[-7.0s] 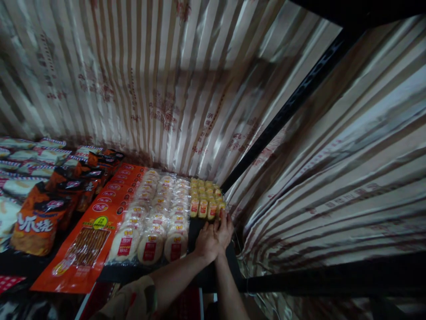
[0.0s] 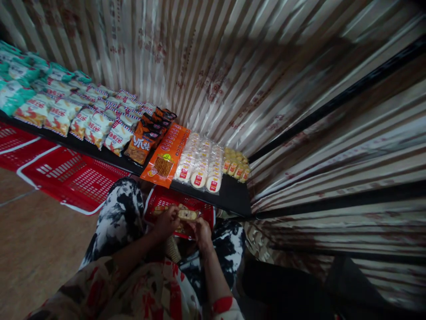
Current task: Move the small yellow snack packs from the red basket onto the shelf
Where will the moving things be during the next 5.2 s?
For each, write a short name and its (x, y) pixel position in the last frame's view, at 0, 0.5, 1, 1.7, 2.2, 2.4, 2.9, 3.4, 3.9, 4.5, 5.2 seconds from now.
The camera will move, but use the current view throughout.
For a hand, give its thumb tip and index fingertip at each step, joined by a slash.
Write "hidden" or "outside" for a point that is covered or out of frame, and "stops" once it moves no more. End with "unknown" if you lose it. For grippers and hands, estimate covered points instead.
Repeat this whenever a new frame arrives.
small yellow snack pack: (188, 214) (189, 212) (193, 215) (196, 214) (197, 212) (200, 210) (205, 215) (210, 212) (223, 202) (233, 200) (235, 193)
left hand: (176, 220)/(179, 214) (179, 220)/(182, 212) (184, 224)/(189, 215) (190, 217)/(192, 210) (193, 211)/(192, 210) (194, 210)/(192, 210) (202, 222)/(199, 221) (202, 220)/(203, 217) (216, 209)/(218, 208) (226, 206)/(227, 206) (233, 202)/(234, 198)
right hand: (196, 219)/(192, 218) (198, 215)/(194, 213) (200, 215)/(199, 217) (203, 212)/(198, 215) (208, 209)/(201, 209) (212, 209)/(203, 209) (215, 208)/(209, 209) (214, 206)/(211, 204) (227, 206)/(228, 204) (234, 205)/(233, 205) (235, 200)/(234, 198)

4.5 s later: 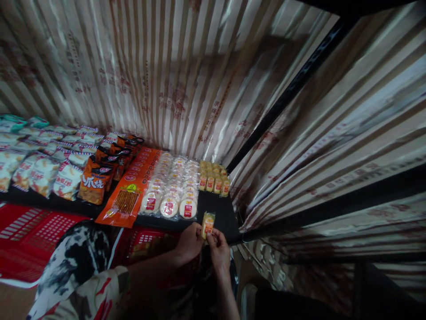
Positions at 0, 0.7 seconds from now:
small yellow snack pack: (208, 225) (211, 214)
left hand: (200, 234)/(203, 234) (209, 226)/(211, 220)
right hand: (208, 232)/(209, 230) (211, 223)/(212, 220)

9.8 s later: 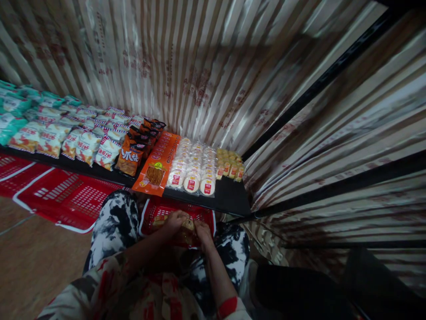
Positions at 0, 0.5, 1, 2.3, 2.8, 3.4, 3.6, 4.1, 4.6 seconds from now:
small yellow snack pack: (188, 225) (192, 226) (197, 218) (215, 206) (223, 204) (231, 196) (232, 193) (231, 191) (231, 184)
left hand: (186, 218)/(187, 218) (192, 217)/(192, 220) (199, 209)/(199, 212) (213, 196)/(218, 204) (225, 206)/(225, 203) (231, 197)/(232, 197) (231, 194)/(231, 194) (229, 193)/(229, 190) (229, 190)/(230, 188)
right hand: (193, 218)/(191, 226) (196, 220)/(194, 226) (204, 215)/(200, 217) (224, 208)/(221, 205) (232, 207)/(225, 206) (235, 203)/(235, 199) (232, 201)/(236, 196) (228, 198)/(232, 192) (230, 191)/(233, 186)

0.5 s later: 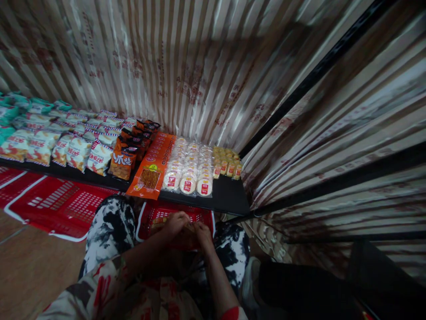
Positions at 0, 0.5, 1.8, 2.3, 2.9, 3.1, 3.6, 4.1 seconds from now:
small yellow snack pack: (190, 228) (194, 221) (212, 207) (220, 205) (228, 195) (229, 192) (228, 190) (228, 183)
left hand: (189, 219)/(189, 223) (196, 211)/(196, 214) (210, 197)/(215, 204) (222, 206)/(222, 204) (228, 197)/(229, 196) (228, 193)/(229, 193) (227, 192)/(226, 190) (227, 189)/(228, 187)
right hand: (194, 222)/(191, 228) (200, 217)/(197, 219) (221, 209)/(218, 206) (229, 208)/(222, 206) (232, 203)/(232, 198) (230, 200)/(233, 195) (226, 198)/(230, 191) (228, 190)/(230, 185)

